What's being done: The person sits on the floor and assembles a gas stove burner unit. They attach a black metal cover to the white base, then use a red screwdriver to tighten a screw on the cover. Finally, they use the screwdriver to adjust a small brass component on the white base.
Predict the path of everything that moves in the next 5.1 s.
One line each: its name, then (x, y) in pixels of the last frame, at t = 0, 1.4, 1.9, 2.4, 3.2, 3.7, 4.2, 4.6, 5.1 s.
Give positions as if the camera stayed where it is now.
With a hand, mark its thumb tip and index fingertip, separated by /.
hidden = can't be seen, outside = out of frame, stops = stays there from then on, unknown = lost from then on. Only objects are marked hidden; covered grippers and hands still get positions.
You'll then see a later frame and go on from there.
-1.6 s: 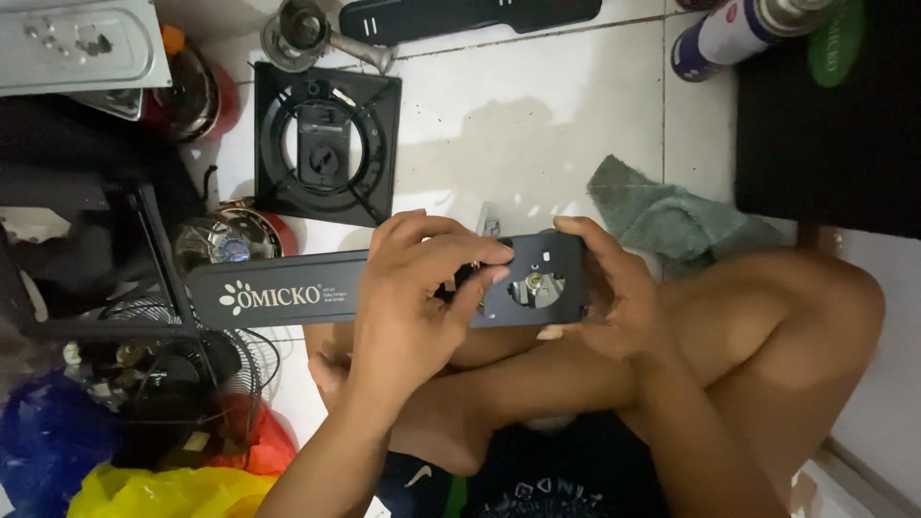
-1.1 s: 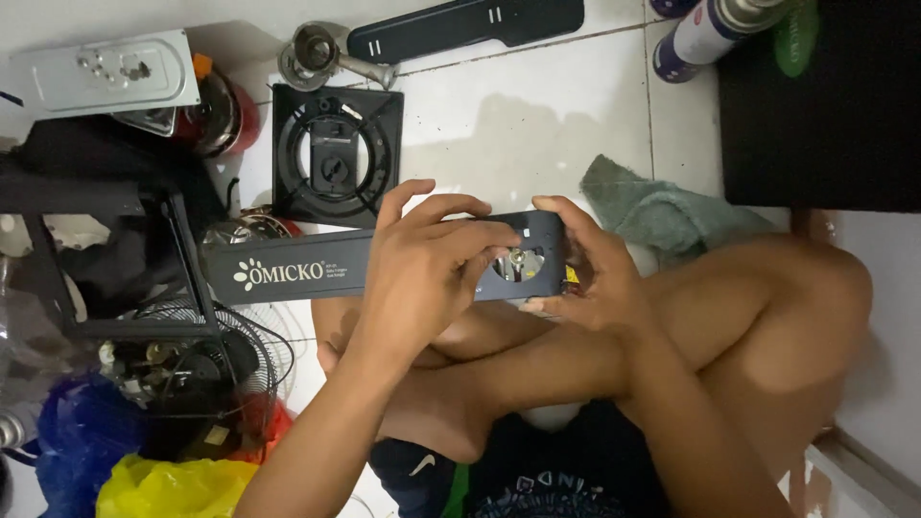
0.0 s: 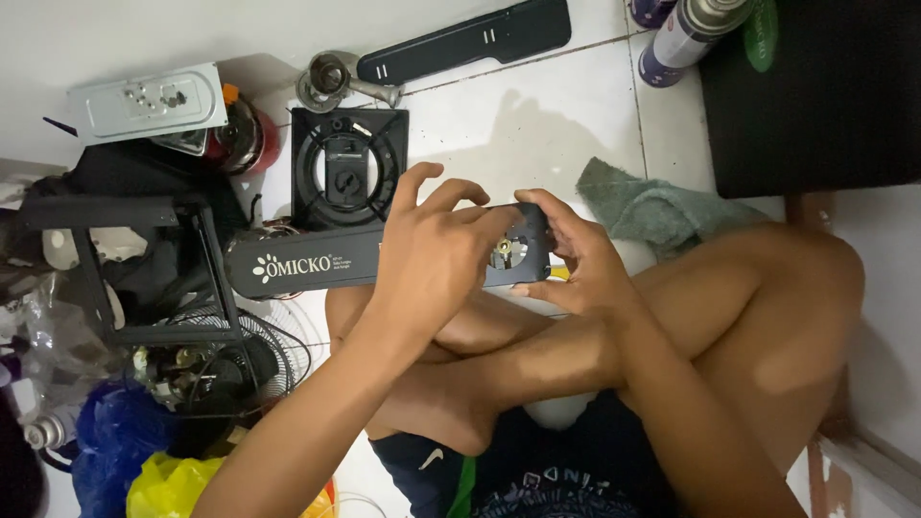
left hand: (486, 232)/(505, 216) (494, 233)/(491, 230) (495, 237)/(495, 231) (495, 240)/(498, 233) (484, 241)/(495, 227) (491, 238)/(490, 232) (490, 242)/(489, 230) (496, 238)/(494, 229) (492, 240)/(487, 231)

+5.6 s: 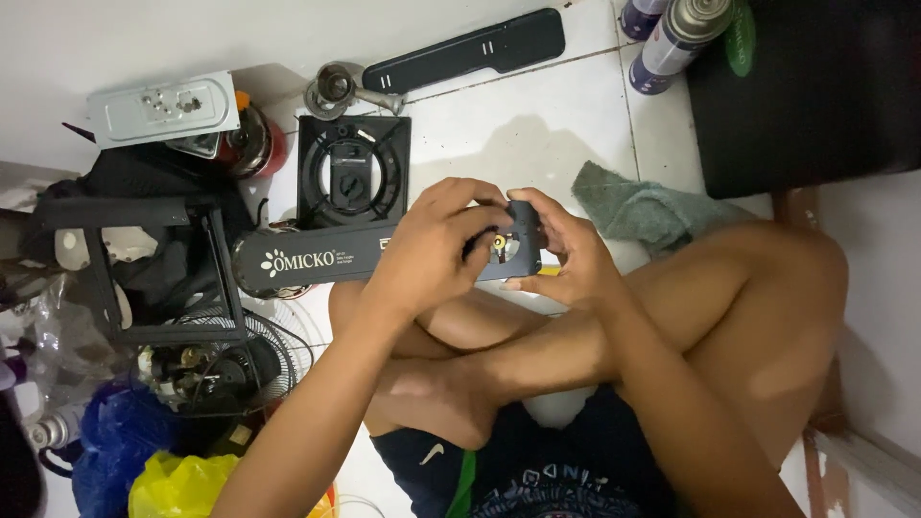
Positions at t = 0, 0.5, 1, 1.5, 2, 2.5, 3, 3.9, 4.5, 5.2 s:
left hand: (489, 235)/(501, 228) (493, 232)/(496, 228) (488, 237)/(486, 228) (497, 232)/(495, 228) (391, 331)/(414, 322) (379, 208)/(373, 196) (391, 192)/(383, 190) (388, 190)/(384, 193) (390, 201)/(384, 195) (337, 287)/(325, 284)

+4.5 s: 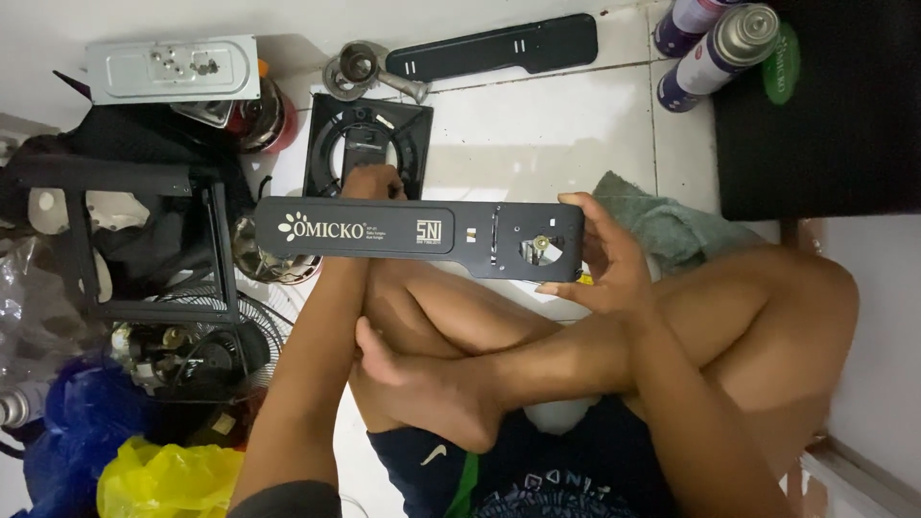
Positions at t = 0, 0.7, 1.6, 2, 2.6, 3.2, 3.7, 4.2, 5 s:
left hand: (402, 192)/(397, 185) (353, 279)/(340, 275) (496, 325)/(484, 311) (503, 316)/(495, 303) (481, 239)/(492, 230) (496, 224)/(506, 224) (523, 233)/(522, 234) (520, 223)/(518, 225) (525, 231)/(520, 229)

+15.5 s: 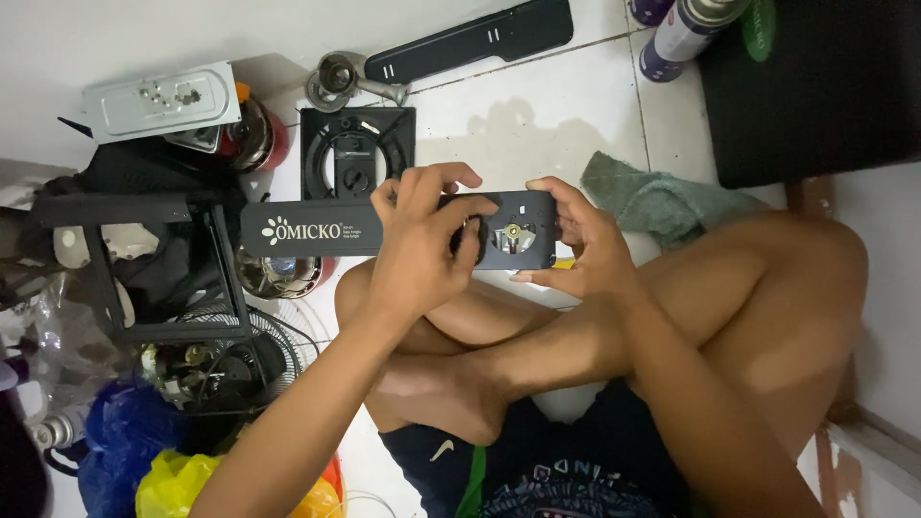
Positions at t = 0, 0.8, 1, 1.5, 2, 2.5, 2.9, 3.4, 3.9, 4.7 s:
black OMICKO stove cover panel: (397, 230) (398, 231) (399, 230) (398, 231) (400, 228) (391, 232) (387, 237) (378, 244) (369, 245) (381, 265)
red-handled screwdriver: hidden hidden hidden hidden hidden hidden (558, 278) (558, 278) (537, 274) (457, 417)
left hand: (477, 217)/(489, 216) (487, 218)/(477, 222) (483, 213)/(487, 219) (513, 217)/(502, 220) (505, 224)/(509, 203) (500, 279)/(500, 186) (501, 281)/(498, 191) (486, 282)/(484, 193) (484, 283)/(476, 192) (488, 299)/(480, 215)
right hand: (525, 281)/(535, 189) (526, 282)/(535, 190) (526, 280)/(537, 187) (525, 282)/(533, 189) (525, 277)/(537, 185) (515, 280)/(528, 186) (532, 290)/(544, 188) (592, 265)/(592, 262) (568, 272)/(570, 257) (555, 315)/(573, 267)

